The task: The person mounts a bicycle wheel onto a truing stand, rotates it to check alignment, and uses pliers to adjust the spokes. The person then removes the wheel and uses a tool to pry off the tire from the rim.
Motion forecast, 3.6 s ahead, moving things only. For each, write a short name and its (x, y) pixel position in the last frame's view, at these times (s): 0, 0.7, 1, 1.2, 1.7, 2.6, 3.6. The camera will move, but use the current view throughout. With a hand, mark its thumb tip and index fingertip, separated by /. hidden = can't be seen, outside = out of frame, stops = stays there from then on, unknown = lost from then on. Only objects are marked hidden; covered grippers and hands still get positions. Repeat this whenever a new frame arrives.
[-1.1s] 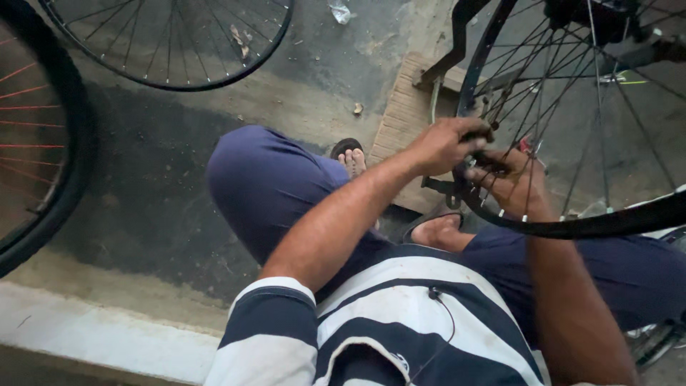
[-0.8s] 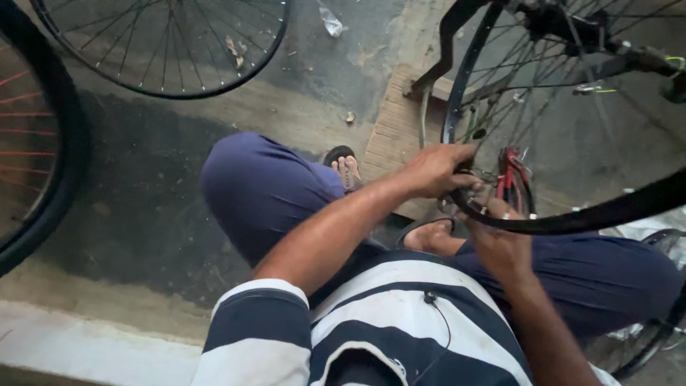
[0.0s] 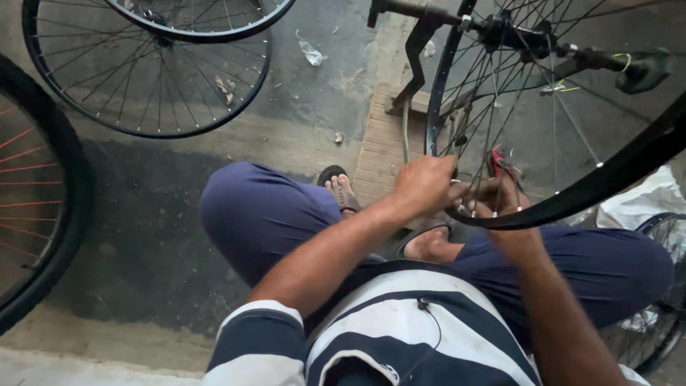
small silver spoke wrench: (454, 184) (456, 180) (455, 184) (456, 184) (453, 179) (466, 185) (460, 198)
left hand: (465, 179)/(448, 171) (460, 160)/(461, 148) (457, 191)/(465, 173) (457, 194)/(457, 173) (461, 174)/(461, 152) (473, 161)/(472, 147) (455, 204)/(475, 187)
right hand: (469, 204)/(471, 190) (459, 186)/(454, 175) (466, 196)/(469, 181) (467, 214)/(469, 203) (466, 189)/(458, 172) (468, 200)/(467, 177) (469, 233)/(474, 223)

